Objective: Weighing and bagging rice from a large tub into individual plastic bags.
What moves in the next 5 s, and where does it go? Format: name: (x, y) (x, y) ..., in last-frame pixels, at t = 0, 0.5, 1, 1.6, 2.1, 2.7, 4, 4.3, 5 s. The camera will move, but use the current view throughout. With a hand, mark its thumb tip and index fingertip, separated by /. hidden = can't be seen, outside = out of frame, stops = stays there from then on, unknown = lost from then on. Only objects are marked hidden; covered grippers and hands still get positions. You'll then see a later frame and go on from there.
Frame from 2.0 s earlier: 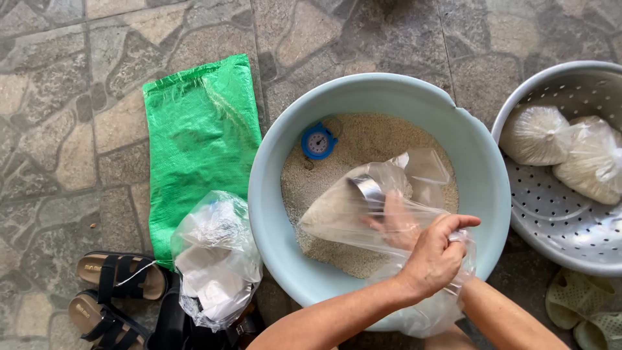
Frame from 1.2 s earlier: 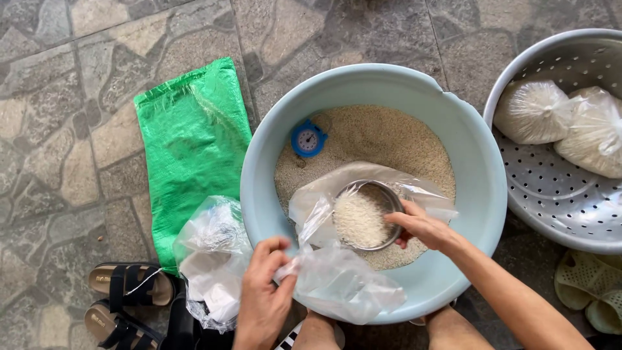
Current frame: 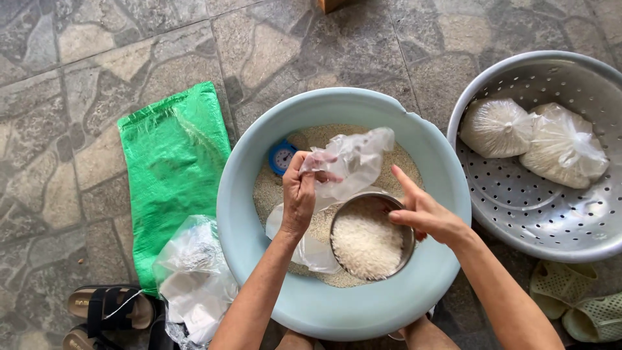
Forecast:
small steel bowl: (372, 236) (350, 195) (360, 153) (350, 140) (422, 175) (362, 267) stops
blue hanging scale: (283, 157) (283, 157) (283, 157) (283, 157) (283, 157) (297, 160) (453, 179) (457, 183) (399, 198)
clear plastic bag full of rice: (309, 245) (309, 245) (309, 245) (309, 245) (309, 245) (309, 245) (309, 245) (309, 245) (311, 232)
clear plastic bag with a little rice: (350, 165) (343, 157) (348, 145) (341, 149) (343, 139) (340, 151) stops
left hand: (311, 157)/(325, 163) (318, 173)/(322, 164) (333, 175)/(331, 163) (341, 177)/(334, 158) (319, 147)/(316, 126) (303, 178)/(288, 151) (407, 205)/(438, 197) (342, 190)/(337, 194) (344, 269)/(324, 265)
right hand: (391, 218)/(399, 167) (377, 179)/(376, 169) (395, 135)/(401, 127) (382, 124)/(389, 102) (482, 154)/(481, 139) (391, 252)/(403, 239) (492, 164)/(494, 161) (492, 172)/(494, 166) (436, 181)/(436, 174)

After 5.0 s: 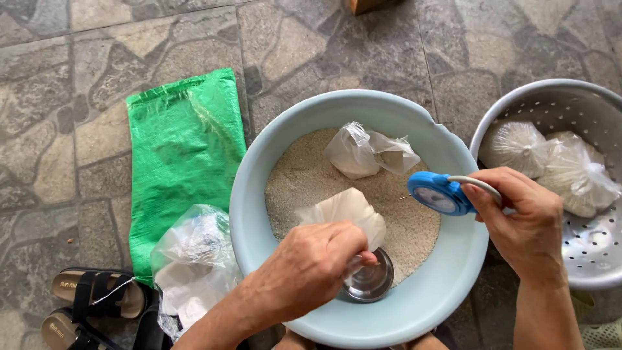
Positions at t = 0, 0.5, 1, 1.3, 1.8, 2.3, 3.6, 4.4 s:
blue hanging scale: (438, 193) (442, 212) (392, 214) (362, 217) (339, 218) (325, 230) (345, 195) (331, 222)
clear plastic bag full of rice: (342, 220) (328, 225) (328, 214) (320, 212) (316, 211) (318, 233) (329, 211) (332, 226)
left hand: (373, 261)/(353, 255) (329, 239)/(332, 201) (331, 218)/(325, 177) (332, 227)/(318, 174) (333, 222)/(299, 168) (317, 228)/(295, 196) (341, 187)/(345, 168) (325, 201)/(324, 199)
right hand: (465, 183)/(465, 177) (472, 203)/(476, 191) (413, 210)/(417, 196) (379, 214)/(381, 198) (359, 217)/(362, 200) (343, 221)/(349, 211) (347, 176)/(355, 171) (334, 195)/(343, 189)

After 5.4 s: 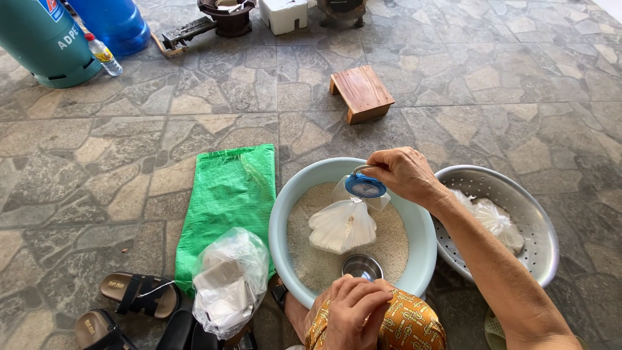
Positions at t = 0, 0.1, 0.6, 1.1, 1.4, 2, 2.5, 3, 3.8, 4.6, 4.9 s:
blue hanging scale: (365, 186) (368, 186) (405, 155) (440, 140) (446, 132) (441, 143) (400, 193) (397, 175) (359, 172) (307, 210) (307, 210)
clear plastic bag full of rice: (342, 226) (344, 225) (358, 217) (382, 217) (383, 209) (376, 209) (377, 225) (362, 226) (356, 222) (347, 216) (358, 217)
left hand: (389, 302)/(388, 295) (386, 301)/(386, 295) (370, 281)/(372, 271) (359, 242)/(359, 229) (352, 245)/(352, 232) (343, 244)/(342, 232) (360, 220)/(359, 214) (380, 212)/(385, 211) (376, 245)/(372, 244) (362, 237)/(362, 231) (372, 209)/(379, 201)
right hand: (364, 173)/(367, 172) (367, 172)/(370, 172) (414, 129)/(417, 131) (455, 100)/(459, 99) (463, 91)/(467, 90) (458, 108)/(462, 108) (399, 183)/(402, 181) (404, 175)/(406, 171) (372, 175)/(372, 176) (337, 199)/(333, 195) (370, 224)/(363, 209)

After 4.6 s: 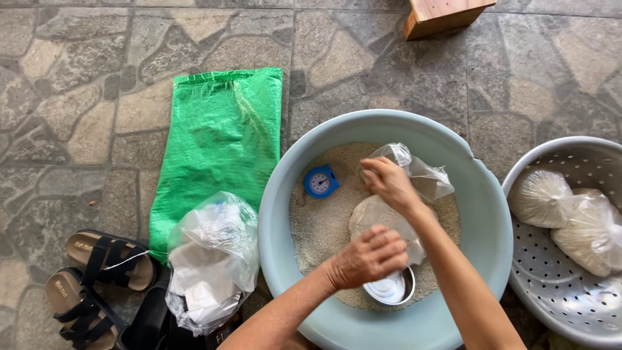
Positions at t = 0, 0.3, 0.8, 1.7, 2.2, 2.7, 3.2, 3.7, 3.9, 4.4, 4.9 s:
clear plastic bag full of rice: (381, 224) (398, 229) (409, 226) (345, 248) (355, 241) (353, 233) (353, 235) (365, 237) (358, 237) (356, 233) (363, 231)
left hand: (399, 262)/(400, 257) (424, 226)/(441, 221) (406, 233)/(402, 222) (344, 276)/(344, 263) (335, 217)/(340, 233) (346, 280)/(364, 248) (360, 234)/(350, 238) (364, 245)/(369, 237) (361, 251)/(364, 238) (358, 220)/(356, 214) (358, 231)/(363, 218)
right hand: (368, 175)/(363, 167) (413, 236)/(407, 211) (459, 234)/(451, 217) (347, 225)/(361, 228) (349, 283)/(355, 228) (365, 250)/(368, 246) (375, 244)/(380, 242) (361, 281)/(363, 272) (374, 232)/(368, 225) (364, 224)/(358, 217) (389, 219)/(387, 209)

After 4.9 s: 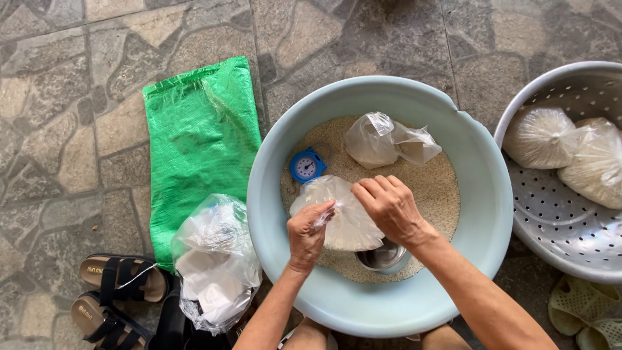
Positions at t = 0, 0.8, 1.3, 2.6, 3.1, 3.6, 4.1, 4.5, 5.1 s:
clear plastic bag full of rice: (338, 214) (340, 219) (334, 217) (332, 219) (334, 218) (334, 218) (336, 209) (335, 230) (394, 211)
left hand: (334, 215)/(337, 201) (283, 210)/(291, 220) (346, 219)/(350, 202) (339, 232)/(339, 230) (335, 218)/(332, 211) (335, 235)/(337, 226) (340, 242)/(341, 236) (335, 238)/(341, 209) (345, 254)/(337, 217)
right hand: (362, 196)/(358, 187) (401, 227)/(407, 224) (341, 233)/(339, 228) (338, 216)/(332, 209) (343, 214)/(338, 208) (347, 206)/(350, 204) (338, 241)/(333, 235) (311, 249)/(308, 252) (531, 235)/(511, 255)

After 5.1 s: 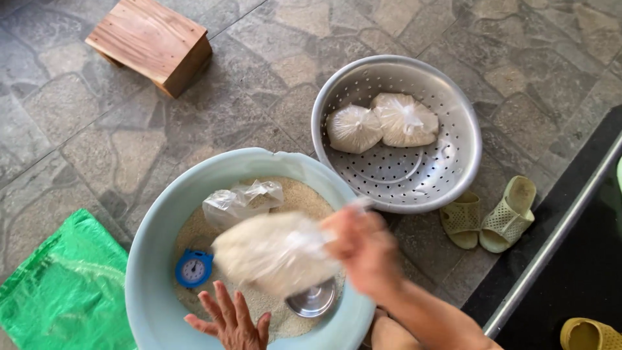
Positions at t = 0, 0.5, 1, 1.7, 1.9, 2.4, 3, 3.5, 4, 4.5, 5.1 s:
small steel bowl: (312, 297) (312, 297) (312, 297) (312, 297) (312, 297) (294, 240) (232, 240) (244, 230) (199, 239) (234, 284) (247, 272)
clear plastic bag full of rice: (277, 253) (416, 157) (403, 168) stops
clear plastic bag with a little rice: (240, 202) (240, 202) (240, 202) (232, 308) (242, 304) (194, 327) (220, 326) (214, 305) (211, 303) (187, 319) (201, 307)
left hand: (266, 315)/(236, 290) (259, 305)/(223, 287) (267, 277)/(237, 259) (207, 346)/(193, 339) (216, 345)/(208, 334) outside/(215, 331) outside/(202, 313) outside/(200, 300) (143, 343)/(173, 294) (156, 338)/(175, 295) (169, 322)/(175, 283)
right hand: (358, 211)/(356, 235) (456, 138)/(444, 160) (265, 211)/(256, 175) (257, 248)/(259, 253) (278, 261)/(267, 241) (307, 216)/(305, 206) (237, 237)/(248, 216) (268, 231)/(264, 217) (239, 223)/(221, 205) (260, 262)/(243, 241) (250, 261)/(244, 245)

